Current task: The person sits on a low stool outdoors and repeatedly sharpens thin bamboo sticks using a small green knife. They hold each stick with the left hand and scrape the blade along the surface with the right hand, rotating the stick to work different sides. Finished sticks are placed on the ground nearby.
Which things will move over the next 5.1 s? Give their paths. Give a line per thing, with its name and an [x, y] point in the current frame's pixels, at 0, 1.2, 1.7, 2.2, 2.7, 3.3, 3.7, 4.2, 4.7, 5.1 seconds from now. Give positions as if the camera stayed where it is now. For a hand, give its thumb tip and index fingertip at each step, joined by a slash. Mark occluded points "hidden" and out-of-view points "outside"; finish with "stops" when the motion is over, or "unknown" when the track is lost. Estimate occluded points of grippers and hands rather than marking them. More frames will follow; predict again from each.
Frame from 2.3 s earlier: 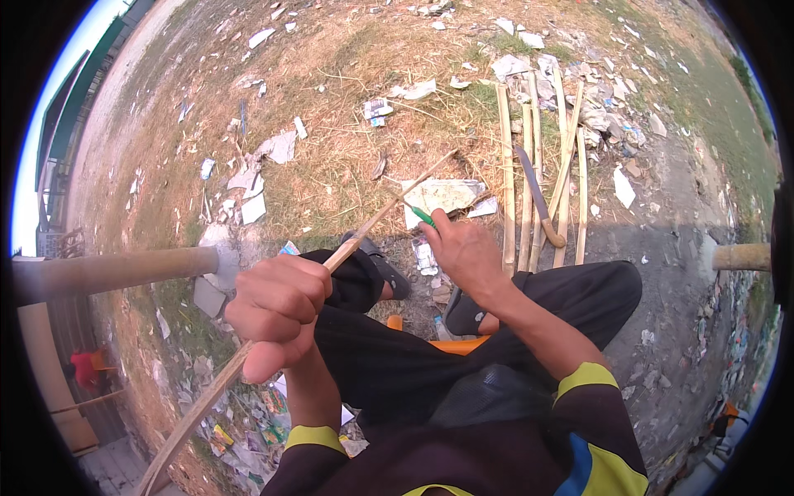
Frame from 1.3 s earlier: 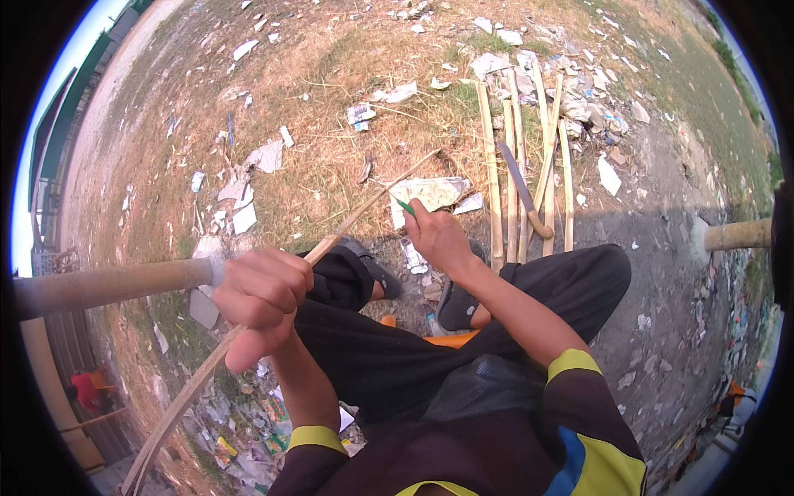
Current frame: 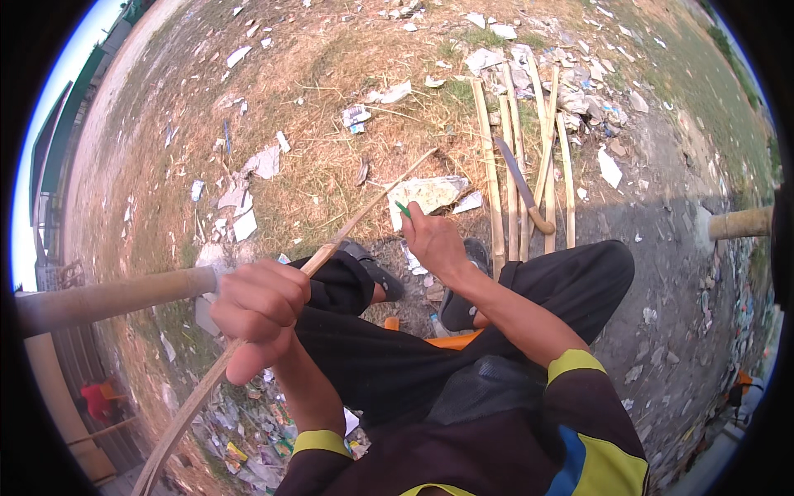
long split bamboo strip: [318, 259] [318, 260] [314, 238] [286, 234] [290, 239] [302, 240] [315, 248] [295, 261] [296, 263] [285, 263]
small green-handled knife: [401, 207] [434, 173] [445, 172] [455, 171] [438, 156] [451, 159] [389, 230] [370, 236] [381, 216] [374, 212]
left hand: [227, 386]/[269, 330] [233, 382]/[276, 332] [199, 340]/[244, 331] [152, 306]/[211, 308] [160, 318]/[213, 317] [184, 330]/[233, 324] [234, 366]/[269, 335] [208, 317]/[266, 316] [195, 307]/[253, 309] [200, 313]/[258, 312]
right hand: [411, 215]/[420, 212] [443, 182]/[449, 181] [465, 169]/[471, 172] [458, 174]/[465, 172] [448, 160]/[454, 159] [457, 164]/[465, 167] [393, 237]/[400, 235] [376, 246]/[386, 242] [381, 228]/[392, 225] [383, 225]/[394, 222]

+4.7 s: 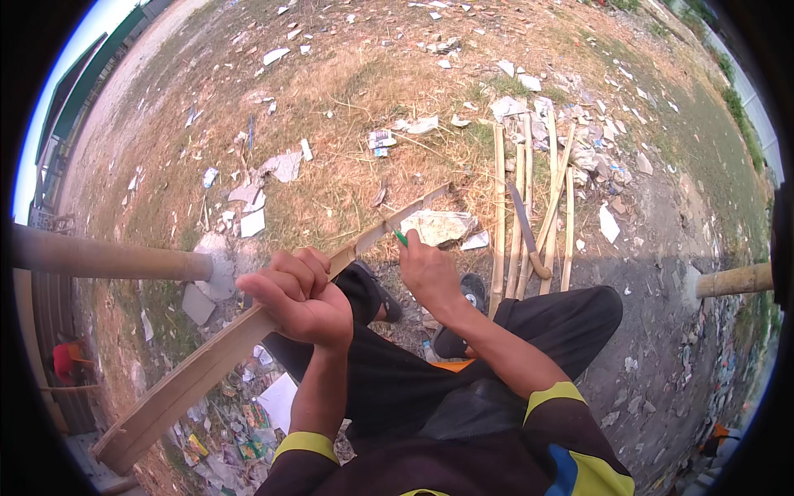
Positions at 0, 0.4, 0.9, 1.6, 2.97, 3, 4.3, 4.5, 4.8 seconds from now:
long split bamboo strip: [341, 260] [332, 258] [360, 257] [337, 247] [362, 260] [362, 258] [354, 262] [370, 264] [375, 270]
small green-handled knife: [401, 237] [395, 232] [429, 217] [427, 202] [421, 231] [436, 226] [418, 229] [400, 252] [409, 261]
left hand: [231, 282]/[285, 298] [236, 290]/[290, 301] [250, 311]/[308, 309] [230, 273]/[283, 286] [257, 318]/[311, 306] [254, 314]/[308, 305] [243, 301]/[300, 303] [288, 348]/[322, 318] [315, 381]/[328, 330]
right hand: [400, 248]/[410, 247] [401, 245]/[411, 245] [430, 228]/[439, 228] [437, 211]/[441, 208] [423, 243]/[431, 242] [428, 239]/[436, 238] [419, 238]/[428, 239] [401, 265]/[412, 263] [412, 276]/[423, 273]

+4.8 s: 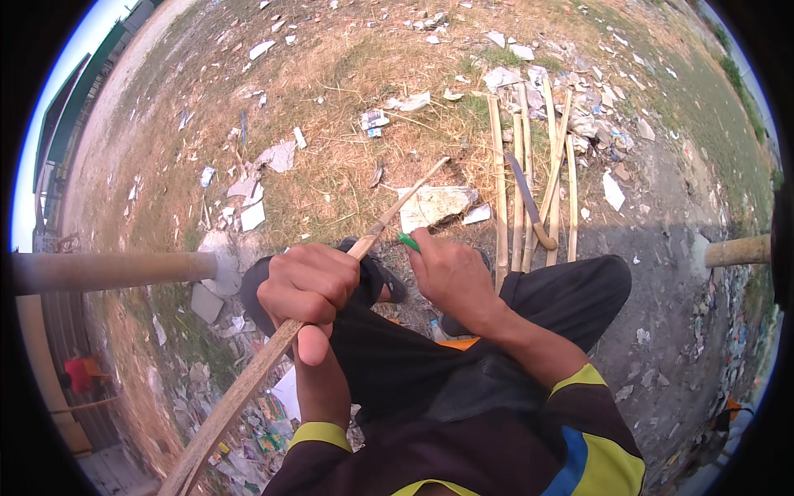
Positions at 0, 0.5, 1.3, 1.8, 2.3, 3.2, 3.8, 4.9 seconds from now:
long split bamboo strip: [360, 249] [367, 248] [363, 243] [337, 242] [339, 245] [338, 242] [339, 235] [341, 236]
small green-handled knife: [406, 239] [428, 209] [420, 198] [395, 209] [394, 223] [397, 218] [396, 208] [425, 192]
left hand: [301, 368]/[319, 315] [311, 356]/[317, 315] [304, 341]/[314, 308] [220, 287]/[282, 291] [228, 291]/[289, 292] [222, 275]/[280, 282] stops
right hand: [410, 255]/[421, 250] [421, 228]/[431, 226] [439, 209]/[445, 209] [402, 224]/[411, 222] [394, 245]/[402, 235] [398, 235]/[407, 227] [396, 231]/[406, 224] [427, 205]/[431, 203]

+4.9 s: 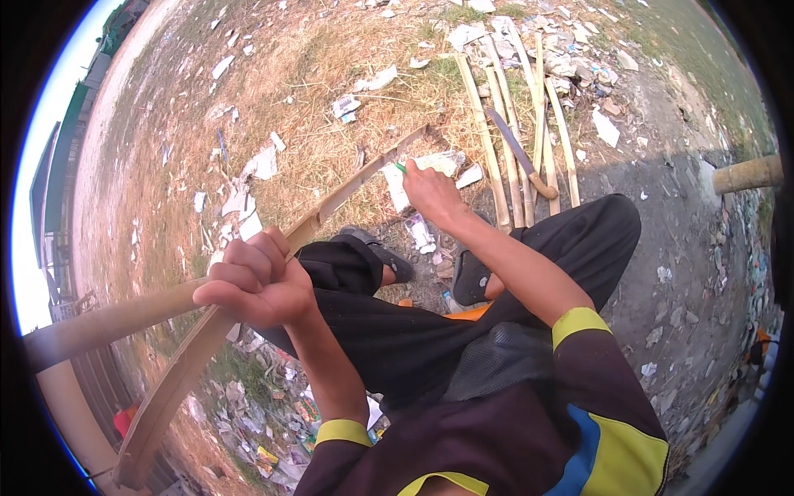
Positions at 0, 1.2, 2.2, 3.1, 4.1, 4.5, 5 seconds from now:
long split bamboo strip: [300, 233] [304, 231] [305, 231] [307, 232] [265, 251] [268, 246] [269, 225]
small green-handled knife: [399, 166] [409, 157] [360, 231] [414, 158] [411, 177] [394, 184] [383, 195]
left hand: [190, 299]/[248, 289] [208, 311]/[261, 292] [227, 362]/[269, 297] [241, 375]/[278, 303] [199, 291]/[194, 276] [230, 328]/[190, 264] [203, 313]/[172, 240]
right hand: [404, 178]/[408, 175] [423, 165]/[429, 166] [371, 236]/[383, 231] [417, 166]/[428, 166] [409, 185]/[421, 189] [394, 198]/[402, 198] [386, 212]/[392, 211]

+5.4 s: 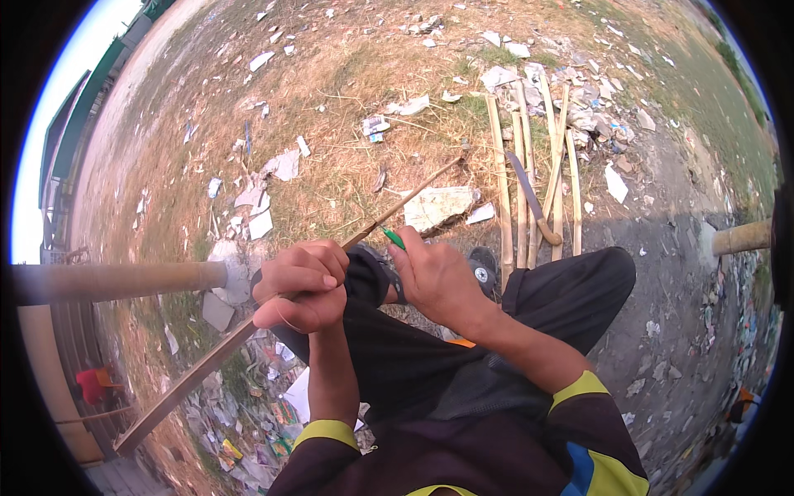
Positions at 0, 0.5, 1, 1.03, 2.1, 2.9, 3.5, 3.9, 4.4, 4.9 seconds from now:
long split bamboo strip: [351, 242] [337, 236] [345, 236] [345, 232] [338, 233] [349, 219] [352, 231] [370, 237] [359, 233] [355, 228]
small green-handled knife: [390, 234] [377, 234] [385, 231] [391, 225] [396, 210] [398, 225] [406, 217] [412, 217] [414, 202] [436, 189]
left hand: [254, 322]/[326, 278] [238, 279]/[291, 271] [237, 278]/[297, 274] [235, 277]/[297, 273] [228, 269]/[291, 273] [237, 279]/[310, 274] [257, 304]/[325, 290] [275, 317]/[341, 297] [251, 304]/[319, 289] [241, 304]/[310, 290]
right hand: [398, 249]/[408, 245] [382, 249]/[394, 245] [391, 242]/[402, 238] [395, 240]/[405, 235] [404, 225]/[414, 222] [405, 230]/[416, 238] [413, 223]/[427, 234] [421, 214]/[434, 226] [421, 209]/[435, 220] [435, 192]/[447, 206]

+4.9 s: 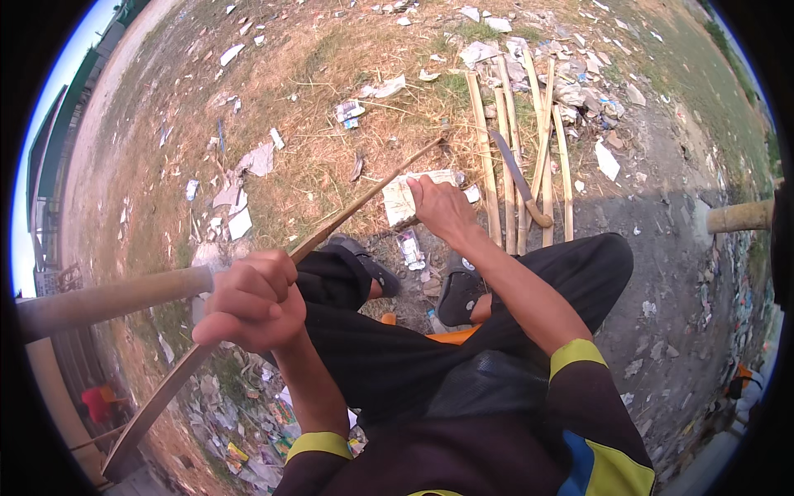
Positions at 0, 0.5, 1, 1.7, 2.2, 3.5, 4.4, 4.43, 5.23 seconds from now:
long split bamboo strip: [306, 247] [287, 245] [291, 247] [279, 267] [300, 265] [354, 255] [321, 267] [324, 267] [302, 262]
small green-handled knife: [407, 179] [414, 174] [350, 233] [360, 224] [371, 217] [378, 211] [379, 205] [377, 214] [392, 183]
left hand: [197, 348]/[268, 320] [178, 318]/[241, 304] [191, 335]/[269, 313] [197, 339]/[263, 319] [215, 338]/[286, 320] [253, 286]/[311, 316] [236, 309]/[288, 325] [238, 318]/[289, 330] [204, 319]/[265, 333]
right hand: [405, 183]/[420, 196] [413, 176]/[430, 181] [358, 236]/[374, 253] [371, 229]/[390, 238] [375, 221]/[383, 232] [392, 216]/[400, 226] [389, 211]/[394, 222] [383, 218]/[387, 228] [396, 183]/[403, 196]

